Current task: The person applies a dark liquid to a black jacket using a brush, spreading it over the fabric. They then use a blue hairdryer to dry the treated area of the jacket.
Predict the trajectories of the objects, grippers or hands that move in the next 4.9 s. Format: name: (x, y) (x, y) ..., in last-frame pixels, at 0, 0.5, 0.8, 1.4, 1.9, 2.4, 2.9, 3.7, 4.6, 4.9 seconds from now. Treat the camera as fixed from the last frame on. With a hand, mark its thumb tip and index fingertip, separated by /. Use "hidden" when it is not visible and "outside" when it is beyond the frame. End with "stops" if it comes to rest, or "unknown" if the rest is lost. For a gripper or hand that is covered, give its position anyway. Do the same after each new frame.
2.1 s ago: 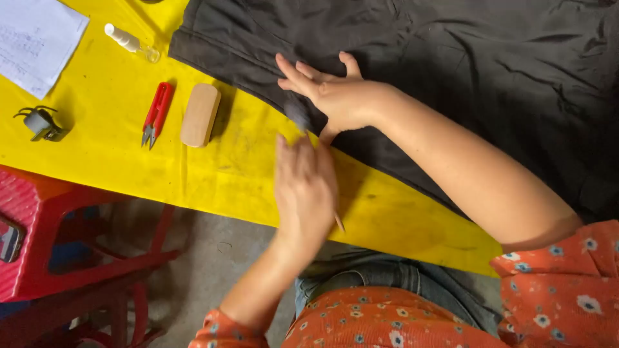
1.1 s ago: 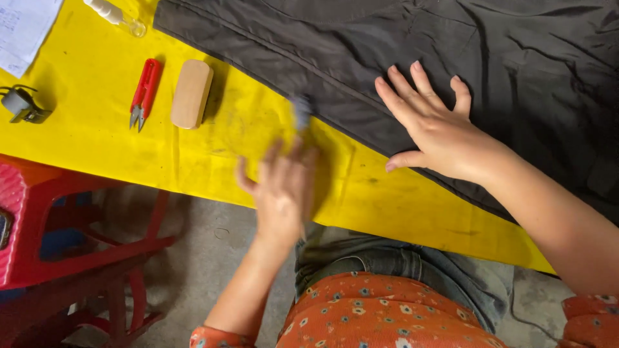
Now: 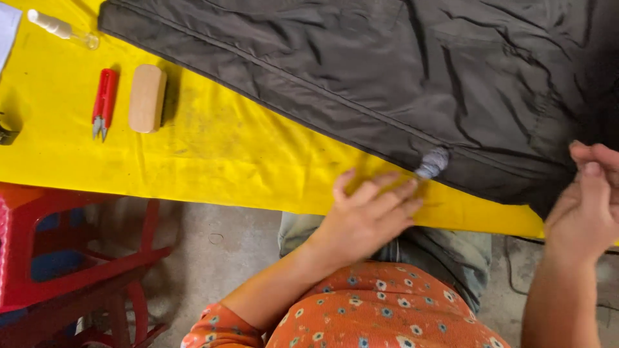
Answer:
wooden stick brush with blue cloth tip: (420, 177) (445, 184) (306, 128) (299, 118) (267, 92) stops
small clear spray bottle with white nozzle: (64, 30) (64, 30) (64, 30) (64, 30) (64, 30) (55, 9) (425, 182) hidden hidden hidden
black jacket: (397, 72) (428, 87) (437, 88) (435, 86) (430, 79) (428, 81) (446, 91) (449, 87) (452, 90) (456, 87)
left hand: (399, 210)/(407, 198) (433, 215)/(440, 204) (320, 161)/(328, 151) (310, 150)/(317, 139) (73, 58)/outside (68, 2)/outside (406, 183)/(446, 155) (414, 166)/(443, 148) (441, 179)/(479, 165) (477, 197)/(530, 183)
right hand: (593, 167)/(596, 151) (564, 163)/(566, 156) (570, 169)/(568, 165) (544, 169)/(546, 162) (542, 166)/(545, 159) (546, 168)/(545, 162) (553, 168)/(553, 163) (559, 169)/(558, 163) (563, 171)/(561, 164) (612, 180)/(616, 162)

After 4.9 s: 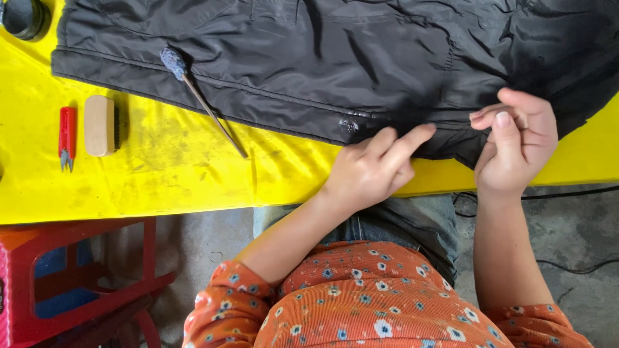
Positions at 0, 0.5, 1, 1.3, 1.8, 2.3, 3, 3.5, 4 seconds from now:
small clear spray bottle with white nozzle: hidden hidden hidden hidden (314, 137) (291, 131) (415, 150) (508, 163) hidden
black jacket: (339, 58) (339, 58) (342, 54) (342, 53) (337, 54) (340, 56) (348, 51) (357, 48) (351, 46)
left hand: (393, 154)/(425, 129) (414, 150)/(453, 122) (442, 148)/(483, 124) (424, 152)/(462, 126) (317, 148)/(320, 120) (293, 143)/(289, 111) (457, 163)/(496, 141) (504, 185)/(552, 158) (483, 142)/(515, 110)
right hand: (501, 113)/(503, 95) (573, 145)/(606, 126) (526, 156)/(541, 129) (528, 155)/(542, 121) (528, 154)/(542, 122) (534, 154)/(544, 120) (527, 172)/(538, 128) (568, 156)/(550, 119) (547, 162)/(543, 124)

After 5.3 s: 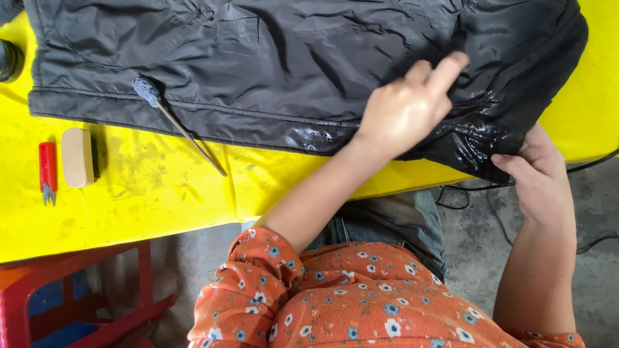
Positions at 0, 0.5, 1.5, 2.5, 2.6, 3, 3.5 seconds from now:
small clear spray bottle with white nozzle: hidden hidden outside (502, 125) (500, 120) (404, 65) outside
black jacket: (309, 63) (304, 57) (335, 66) (308, 61) (307, 61) (292, 61) (319, 59)
left hand: (437, 98)/(455, 60) (407, 42)/(418, 4) (314, 12)/outside (499, 151)/(523, 120) (492, 145)/(517, 116) (371, 39)/(370, 8) outside/(259, 0)
right hand: (494, 158)/(502, 111) (495, 159)/(497, 113) (497, 158)/(498, 118) (501, 162)/(499, 127) (500, 161)/(499, 127) (496, 158)/(498, 124) (496, 158)/(497, 121)

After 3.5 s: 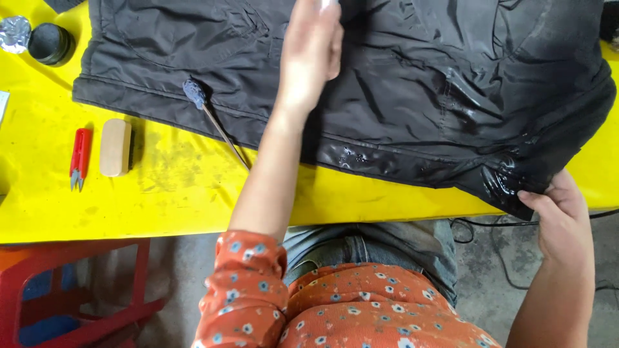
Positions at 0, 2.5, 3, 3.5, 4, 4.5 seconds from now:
wooden stick brush with blue cloth tip: (215, 123) (207, 115) (208, 113) (282, 151) (341, 161) (335, 154)
small clear spray bottle with white nozzle: (326, 6) (67, 123) stops
black jacket: (358, 82) hidden hidden (338, 91) (375, 112) (372, 111)
left hand: (325, 9)/(329, 25) (217, 138)/(224, 136) (220, 140)/(221, 137) (269, 199)/(283, 181) (344, 205)/(350, 191) (334, 188)/(341, 184)

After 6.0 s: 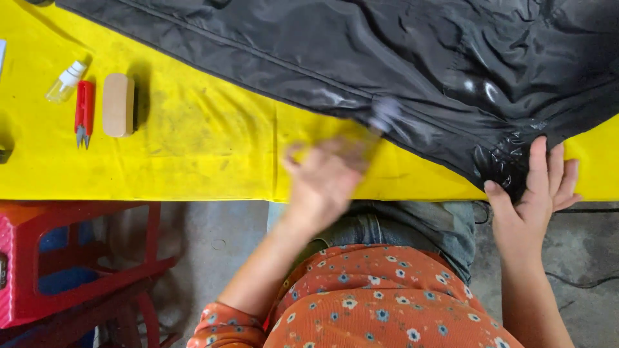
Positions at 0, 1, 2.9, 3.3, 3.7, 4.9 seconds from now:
wooden stick brush with blue cloth tip: (373, 137) (329, 124) (405, 152) (441, 148) (361, 92) (522, 97)
black jacket: (387, 48) (382, 55) (389, 52) (393, 43) (400, 46) (398, 23)
left hand: (349, 169)/(358, 160) (335, 161)/(340, 154) (387, 186)/(391, 178) (421, 174)/(428, 171) (358, 118)/(368, 114) (513, 131)/(507, 122)
right hand: (489, 189)/(540, 141) (491, 191)/(540, 145) (494, 193)/(544, 145) (492, 193)/(541, 146) (571, 173)/(616, 144) (610, 17)/outside

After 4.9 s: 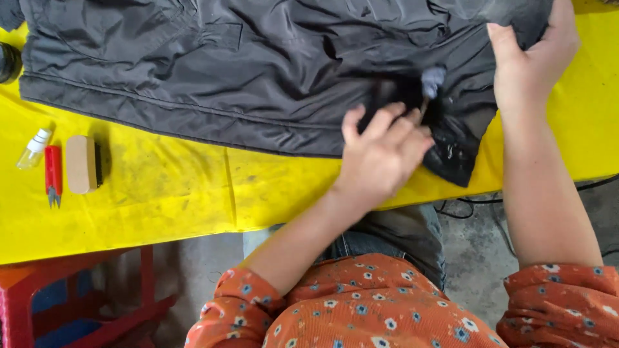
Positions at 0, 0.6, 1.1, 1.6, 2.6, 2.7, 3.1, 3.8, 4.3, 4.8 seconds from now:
wooden stick brush with blue cloth tip: (424, 108) (335, 100) (295, 95) (388, 80) (374, 121) (369, 144) (318, 137) (411, 113) (403, 93) (404, 72)
black jacket: (309, 58) (292, 64) (279, 59) (313, 46) (310, 42) (309, 44) (308, 45) (313, 36) stops
left hand: (422, 140)/(418, 132) (345, 134)/(347, 132) (292, 125)/(305, 118) (398, 120)/(395, 111) (387, 155)/(374, 156) (381, 183)/(367, 183) (319, 155)/(329, 154) (393, 151)/(392, 147) (419, 134)/(406, 132) (419, 118)/(405, 110)
right hand: (494, 26)/outside (509, 22)/outside (448, 43)/(442, 44) (399, 115)/(391, 9) (393, 124)/(393, 8) (392, 125)/(392, 8) (422, 32)/outside (462, 14)/outside (459, 25)/outside (435, 49)/outside

